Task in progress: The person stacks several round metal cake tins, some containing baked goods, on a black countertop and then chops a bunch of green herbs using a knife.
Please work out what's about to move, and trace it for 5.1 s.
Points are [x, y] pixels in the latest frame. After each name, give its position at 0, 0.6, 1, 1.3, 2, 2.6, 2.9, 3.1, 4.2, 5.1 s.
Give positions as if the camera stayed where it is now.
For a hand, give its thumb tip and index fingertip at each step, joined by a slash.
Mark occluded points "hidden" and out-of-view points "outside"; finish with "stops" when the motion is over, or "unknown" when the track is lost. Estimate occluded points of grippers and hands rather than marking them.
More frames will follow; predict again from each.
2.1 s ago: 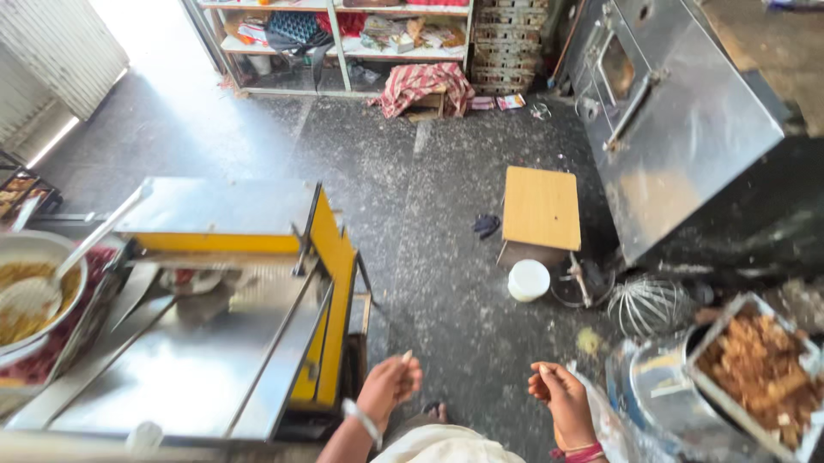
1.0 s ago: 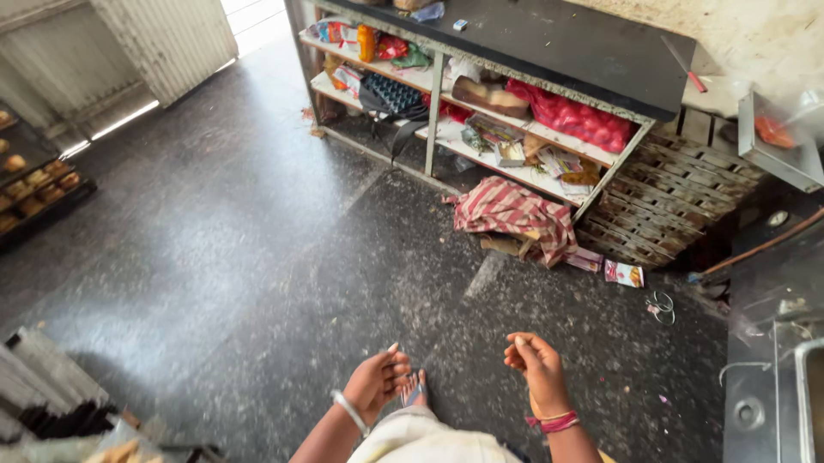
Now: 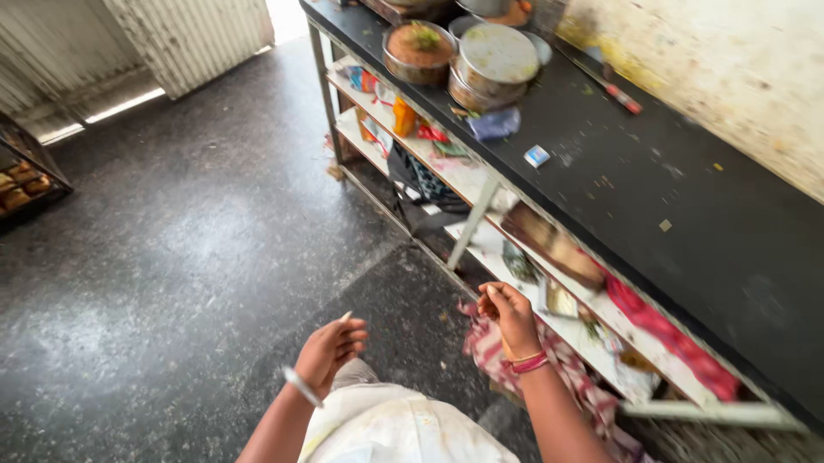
herb-flecked tin of cream-patched cake: [498, 58] [498, 58] [498, 58] [498, 58] [498, 58] [498, 58] [498, 58] [498, 58] [499, 77] [469, 111]
left hand: [349, 321]/[366, 331] [357, 118]/[366, 127] [359, 58]/[366, 67] [367, 25]/[369, 35] outside outside outside outside outside outside
right hand: [493, 291]/[483, 293] [426, 133]/[420, 138] [404, 28]/[400, 33] outside/[394, 2] outside outside outside outside [481, 34]/[497, 40] [449, 20]/[463, 21]

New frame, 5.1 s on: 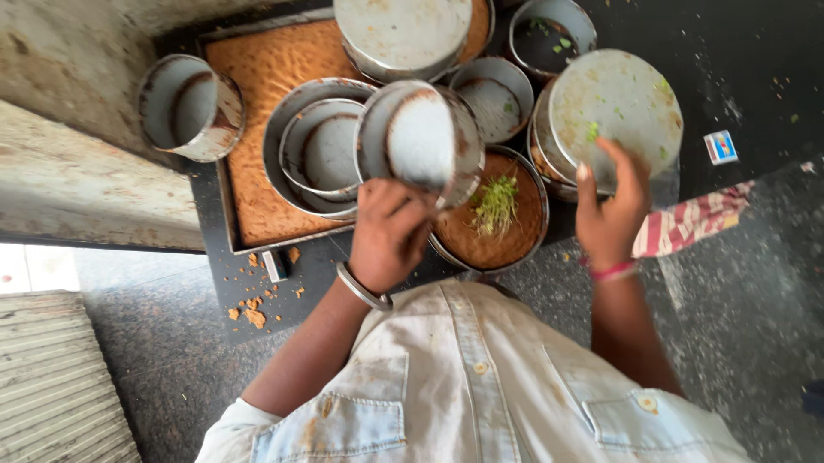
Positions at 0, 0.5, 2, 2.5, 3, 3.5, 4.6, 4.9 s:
small round metal tin: [324, 149] [324, 149] [324, 149] [324, 149] [324, 149] [289, 232] [317, 160] [426, 173]
large rusty round tin: [315, 152] [315, 152] [315, 152] [315, 152] [315, 152] [278, 238] [322, 174] [419, 210]
stained round metal tin: [418, 144] [547, 155] [586, 131] [690, 120] [640, 142] stops
grey round tin of cake: [403, 28] [377, 36] [415, 15] [384, 70] stops
rectangular tray of cake: [283, 122] [283, 122] [283, 122] [283, 122] [283, 122] [193, 237] [136, 222] [202, 183]
left hand: [432, 220]/[438, 205] [436, 116]/[428, 41] [480, 68]/[475, 25] [361, 273]/[347, 258] [274, 319]/[225, 296] [249, 329]/[243, 324] [213, 292]/[198, 283] [220, 191]/[167, 158]
right hand: [569, 168]/[589, 145] [559, 201]/[576, 150] [619, 169]/[627, 124] [716, 134]/[711, 120] [423, 248]/[403, 183] [338, 232]/[331, 212] [378, 201]/[376, 189] [491, 238]/[476, 222]

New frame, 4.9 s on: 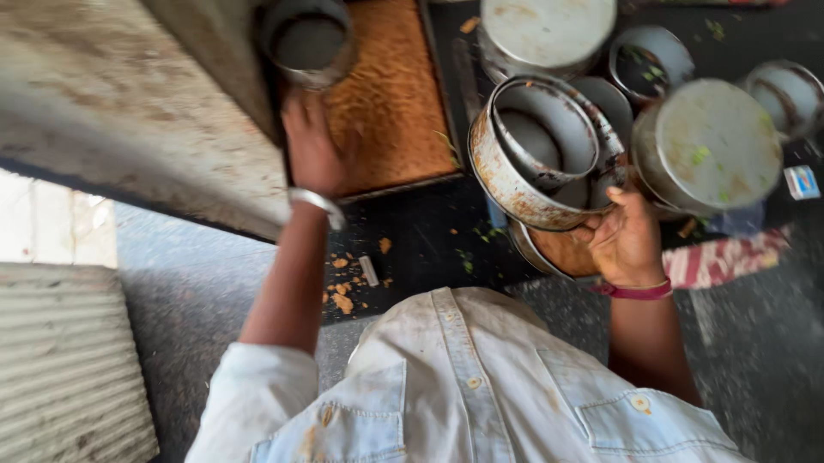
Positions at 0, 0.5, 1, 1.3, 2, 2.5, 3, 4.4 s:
small round metal tin: [543, 130] [819, 126] outside outside stops
large rusty round tin: [546, 157] [820, 155] outside outside stops
rust-streaked round metal tin: [309, 41] [443, 108] [784, 161] outside outside outside stops
small grey round tin: [605, 105] [605, 105] [605, 105] [605, 105] [605, 105] [605, 105] [605, 105] [752, 36]
small tin with herb scraps: [650, 63] [650, 63] [650, 63] [650, 63] [650, 63] [650, 63] [671, 12] [717, 110]
left hand: [355, 125]/[320, 86] [426, 163]/[422, 156] [660, 229]/[678, 218] [696, 239]/[712, 225] [682, 240]/[689, 193] [543, 224]/[535, 197] [534, 212]/[521, 178] [525, 196]/[498, 169]
right hand: [619, 187]/[600, 174] outside outside outside outside [667, 118]/[661, 107] [708, 30]/[713, 20] [819, 52]/[821, 39]

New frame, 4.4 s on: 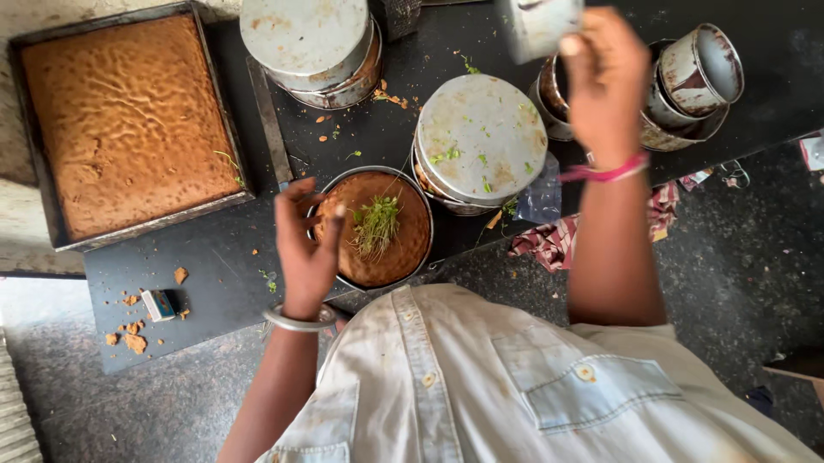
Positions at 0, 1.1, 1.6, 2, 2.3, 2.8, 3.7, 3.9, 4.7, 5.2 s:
small grey round tin: [541, 26] [572, 101] stops
grey round tin of cake: [306, 35] [306, 35] [306, 35] [307, 44] [228, 49] [110, 143] [85, 74] [96, 79] stops
rust-spotted round tin of cake: [335, 84] [335, 84] [335, 84] [335, 84] [335, 84] [335, 84] [335, 84] [335, 84] [333, 51] [291, 124]
round tin of dark brown cake: [373, 228] [329, 263] [81, 263] stops
left hand: [338, 208]/[307, 184] [331, 263]/[299, 243] [248, 260]/[232, 235] [246, 248]/[235, 221] [197, 244]/[182, 224] [112, 293]/[105, 282] [92, 293]/[85, 282] [107, 283]/[100, 269] [148, 258]/[146, 243] [144, 257]/[146, 244]
right hand: [567, 40]/[565, 28] [431, 166]/[435, 136] [335, 73]/[351, 59] [316, 56]/[338, 56] [233, 67]/[245, 6] [162, 166]/[114, 149] [111, 90]/[156, 71] [157, 89]/[181, 75] [337, 40]/[346, 46] [264, 102]/[303, 116]

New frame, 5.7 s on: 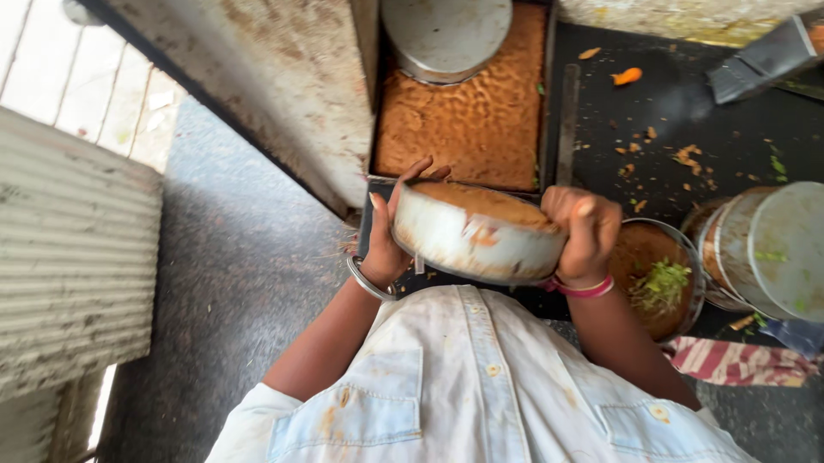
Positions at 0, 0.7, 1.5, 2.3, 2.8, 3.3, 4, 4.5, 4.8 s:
herb-flecked tin of cream-patched cake: [780, 251] [780, 251] [780, 251] [780, 251] [780, 251] [780, 251] [780, 251] outside outside
rust-spotted round tin of cake: [476, 231] [429, 139] [458, 145] stops
round tin of dark brown cake: [648, 279] [648, 279] [648, 279] [648, 279] [696, 286] [683, 241] [448, 128] [408, 135] [408, 135]
bunch of green herbs: [661, 286] [661, 286] [661, 286] [682, 154] [634, 139] stops
left hand: [376, 192]/[428, 164] [444, 214]/[379, 167] [551, 243]/[572, 239] [578, 268]/[595, 264] [583, 275]/[593, 262] [525, 259]/[505, 216] [475, 211]/[403, 165] [552, 241]/[540, 214] [564, 242]/[566, 210]
right hand: [576, 210]/[563, 237] [458, 158]/[481, 116] [721, 314]/[725, 318] [753, 231]/[803, 214] [713, 317]/[713, 313] [733, 254]/[732, 238] [693, 228]/[729, 208] outside outside

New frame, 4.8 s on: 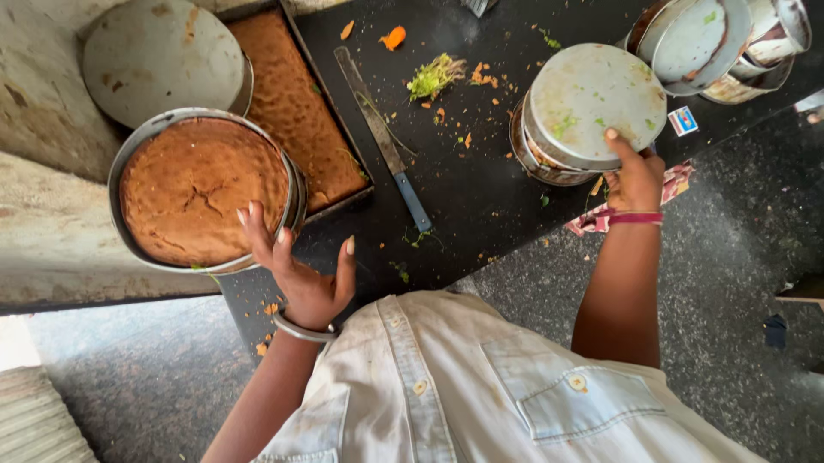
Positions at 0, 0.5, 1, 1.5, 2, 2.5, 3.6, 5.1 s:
herb-flecked tin of cream-patched cake: [596, 104] [562, 85] [151, 91] [162, 86] stops
rusty tin of cream-patched cake: [534, 148] [534, 148] [534, 148] [534, 148] [552, 136] [527, 137] [165, 131] [165, 131]
left hand: [345, 239]/[283, 227] [314, 278]/[252, 266] [187, 351]/[109, 359] [219, 299]/[121, 301] [221, 277]/[123, 285] [233, 286]/[141, 290] [185, 317]/[98, 316] [540, 251]/[511, 205]
right hand: [613, 133]/[621, 129] [561, 124]/[631, 84] [233, 126]/[141, 107] [399, 128]/[401, 70] [592, 149]/[602, 152] [581, 152]/[594, 135] [184, 199]/[170, 180] [783, 90]/outside

